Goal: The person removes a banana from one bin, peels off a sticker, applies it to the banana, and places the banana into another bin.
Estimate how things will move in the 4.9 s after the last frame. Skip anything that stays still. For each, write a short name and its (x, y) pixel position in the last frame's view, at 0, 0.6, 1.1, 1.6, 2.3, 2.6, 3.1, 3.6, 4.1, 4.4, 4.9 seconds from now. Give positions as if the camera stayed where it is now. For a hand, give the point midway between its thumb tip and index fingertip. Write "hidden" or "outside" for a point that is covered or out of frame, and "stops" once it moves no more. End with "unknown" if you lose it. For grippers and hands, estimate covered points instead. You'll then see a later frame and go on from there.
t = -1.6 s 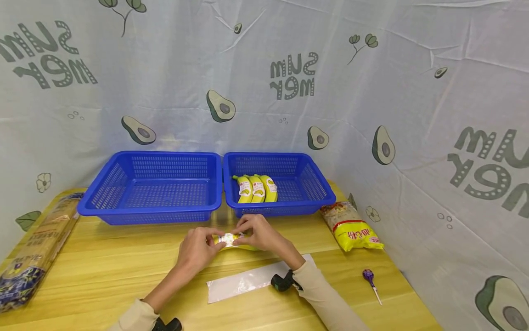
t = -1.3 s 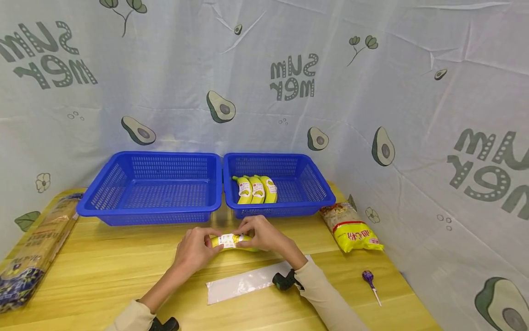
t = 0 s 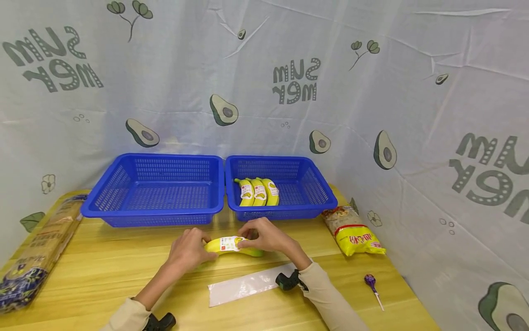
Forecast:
yellow banana with white sticker: (233, 245) (238, 249) (241, 249) (245, 251) (260, 242) (265, 233) (268, 211) (272, 192) (277, 178) (278, 174) (280, 178)
left hand: (223, 253) (230, 254) (232, 253) (235, 251) (233, 240) (239, 226) (241, 216) (242, 211) (241, 208) stops
right hand: (246, 244) (244, 241) (243, 245) (247, 246) (262, 235) (269, 224) (277, 203) (282, 185) (287, 171) (289, 168) (292, 172)

